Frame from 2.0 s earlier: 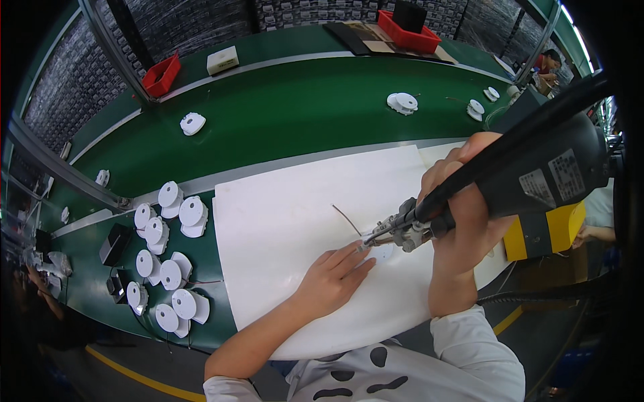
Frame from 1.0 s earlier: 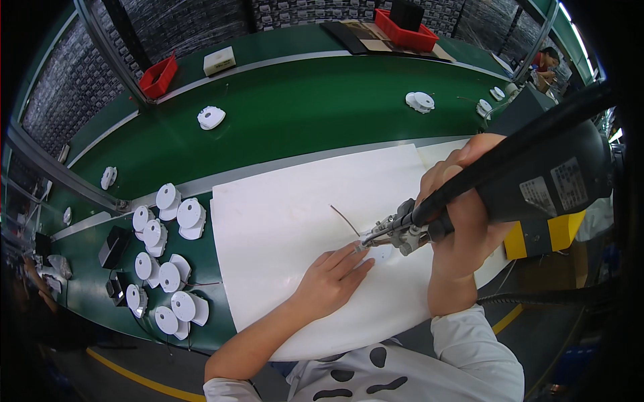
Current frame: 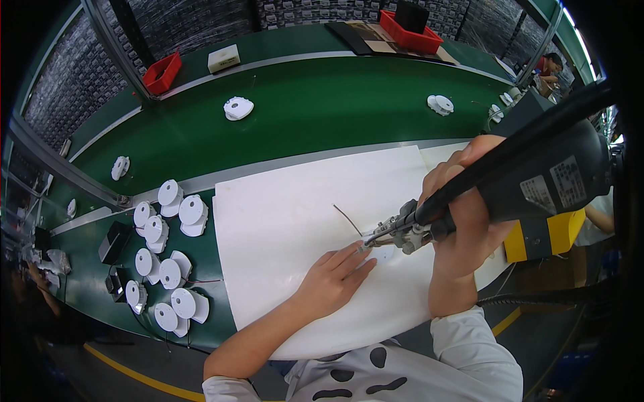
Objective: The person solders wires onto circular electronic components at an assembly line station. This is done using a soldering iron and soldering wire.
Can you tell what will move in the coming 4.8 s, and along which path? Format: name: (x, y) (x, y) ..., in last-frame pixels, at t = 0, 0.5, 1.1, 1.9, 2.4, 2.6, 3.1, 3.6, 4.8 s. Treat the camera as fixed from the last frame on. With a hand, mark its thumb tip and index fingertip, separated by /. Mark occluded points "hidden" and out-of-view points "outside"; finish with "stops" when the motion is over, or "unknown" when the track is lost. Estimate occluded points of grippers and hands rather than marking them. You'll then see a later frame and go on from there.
black soldering gun: (515, 184) (523, 181) (562, 181) (528, 169) (527, 168) (526, 177) (509, 168) (542, 198) (518, 183)
white round component with wire: (379, 248) (386, 256) (481, 127) stops
white round component with wire: (238, 108) (238, 108) (278, 96) (351, 220) (399, 228) (391, 223) (379, 224) (398, 253) (387, 251)
left hand: (359, 277)/(370, 263) (354, 271)/(365, 256) (268, 115)/(265, 109) (295, 238)/(304, 215) (358, 260)/(359, 242) (360, 262)/(359, 249) (359, 262)/(358, 250) (362, 274)/(376, 261) (357, 274)/(376, 260)
right hand: (454, 175)/(468, 147) (467, 181)/(485, 144) (526, 159)/(540, 146) (481, 169)/(490, 139) (477, 168)/(491, 138) (475, 168)/(497, 133) (447, 172)/(464, 132) (513, 174)/(515, 148) (466, 178)/(476, 142)

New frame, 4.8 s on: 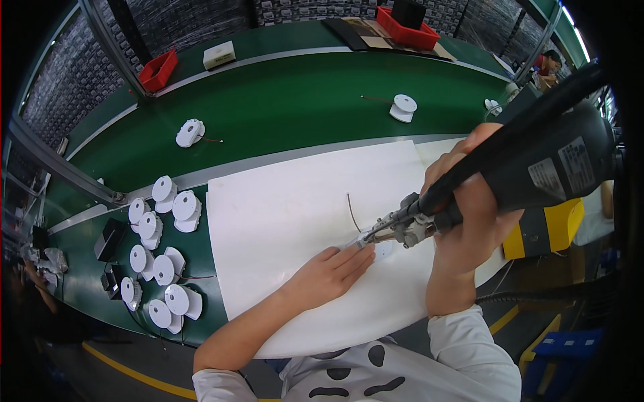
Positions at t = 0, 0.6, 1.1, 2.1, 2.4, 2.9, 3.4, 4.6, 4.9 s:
black soldering gun: (515, 173) (527, 196) (550, 184) (527, 174) (519, 170) (508, 171) (528, 182) (507, 199) (507, 209)
white round component with wire: (376, 244) (346, 172) (383, 105) stops
white round component with wire: (190, 133) (190, 133) (223, 115) (368, 242) (364, 239) (359, 242) (381, 252) (289, 121) (289, 121)
left hand: (351, 271)/(370, 256) (335, 209)/(336, 173) (213, 131)/(212, 127) (355, 272)/(358, 256) (353, 271)/(359, 256) (352, 271)/(360, 256) (352, 278)/(369, 260) (296, 225)/(283, 186) (202, 313)/(180, 296)
right hand: (460, 167)/(470, 131) (549, 172)/(548, 137) (534, 159)/(533, 141) (468, 178)/(491, 132) (455, 175)/(479, 128) (458, 173)/(477, 149) (473, 171)/(484, 135) (543, 178)/(535, 141) (531, 185)/(522, 143)

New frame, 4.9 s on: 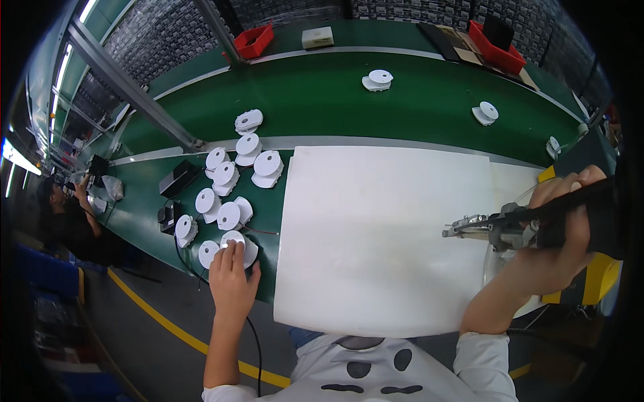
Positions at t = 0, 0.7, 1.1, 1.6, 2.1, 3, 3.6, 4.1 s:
black soldering gun: (553, 219) (579, 207) (564, 193) (551, 180) (576, 212) (547, 181) (560, 182) (557, 177)
white round component with wire: (236, 247) (409, 236) (415, 229) (415, 228) (431, 243) (434, 245) (445, 242) (445, 239)
left hand: (254, 264)/(240, 242) (395, 266)/(407, 250) (397, 263)/(411, 247) (397, 265)/(410, 249) (406, 272)/(417, 258) (405, 271)/(415, 257) (415, 265)/(425, 253) (415, 265)/(426, 254)
right hand: (575, 201)/(573, 165) (551, 195)/(559, 154) (513, 180)/(541, 149) (489, 179)/(509, 158) (549, 185)/(558, 158) (490, 180)/(510, 145) (524, 172)/(537, 156) (509, 170)/(522, 148)

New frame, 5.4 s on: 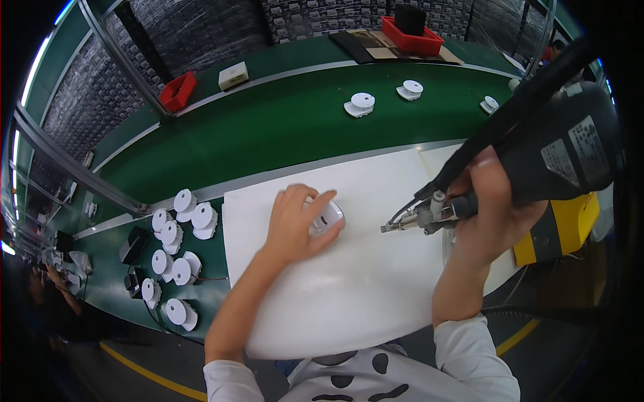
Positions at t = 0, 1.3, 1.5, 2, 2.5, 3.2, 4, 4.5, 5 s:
black soldering gun: (521, 161) (464, 161) (459, 158) (513, 191) (465, 178) (492, 200) (495, 188) (503, 191) (494, 180)
white round component with wire: (325, 218) (324, 244) (324, 244) (336, 260) (328, 259) (274, 196) (235, 122) stops
white round component with wire: (204, 219) (204, 219) (204, 219) (204, 219) (204, 219) (204, 219) (228, 223) (244, 213) (302, 234)
left hand: (333, 221)/(329, 189) (359, 273)/(360, 258) (359, 273)/(360, 258) (359, 280)/(366, 265) (357, 281)/(368, 266) (324, 228)/(314, 198) (220, 232)/(203, 215) (261, 234)/(246, 214) (312, 262)/(312, 241)
right hand: (478, 148)/(493, 127) (393, 181)/(437, 136) (384, 184)/(403, 156) (455, 170)/(470, 131) (391, 184)/(417, 141) (524, 175)/(517, 133) (467, 174)/(479, 135) (459, 180)/(466, 133) (436, 180)/(451, 132)

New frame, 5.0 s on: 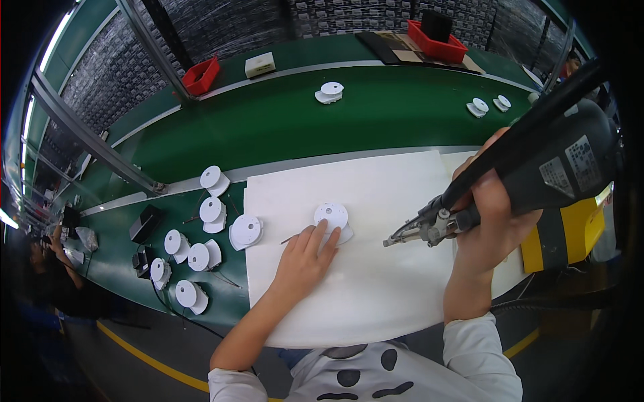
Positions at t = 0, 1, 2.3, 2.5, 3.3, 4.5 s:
black soldering gun: (523, 173) (499, 161) (496, 169) (481, 171) (523, 191) (499, 164)
white round component with wire: (331, 220) (368, 229) (383, 245) (381, 246) (431, 108) (431, 108)
white round component with wire: (245, 231) (245, 231) (245, 231) (245, 231) (255, 225) (367, 233)
left hand: (333, 251)/(337, 230) (364, 268)/(378, 247) (373, 274)/(381, 261) (371, 276)/(380, 263) (263, 242)/(245, 195) (375, 268)/(377, 251)
right hand: (479, 168)/(489, 131) (440, 168)/(466, 126) (442, 167)/(455, 135) (425, 180)/(447, 136) (507, 172)/(512, 142) (435, 178)/(454, 137)

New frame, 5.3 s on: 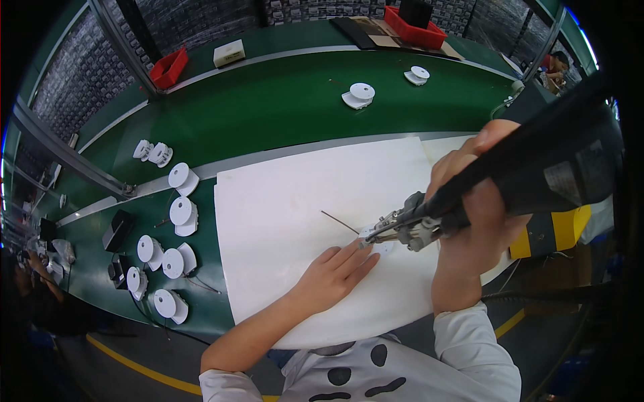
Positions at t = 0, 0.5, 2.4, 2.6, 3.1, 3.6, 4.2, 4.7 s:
black soldering gun: (523, 176) (502, 165) (527, 170) (520, 166) (490, 158) (524, 179) (509, 163) (537, 201)
white round component with wire: (377, 244) (375, 245) (340, 85) stops
white round component with wire: (182, 178) (182, 178) (358, 226) (356, 226) (350, 226) (377, 242) (377, 241) (366, 166)
left hand: (358, 272)/(373, 256) (359, 272)/(375, 255) (352, 263)/(363, 246) (358, 262)/(364, 245) (355, 262)/(362, 245) (356, 272)/(373, 257) (357, 272)/(375, 258) (350, 203)/(355, 176)
right hand: (472, 165)/(482, 130) (440, 166)/(451, 123) (468, 170)/(491, 126) (459, 166)/(480, 122) (433, 164)/(456, 126) (487, 165)/(493, 128) (451, 163)/(465, 123) (565, 183)/(558, 143)

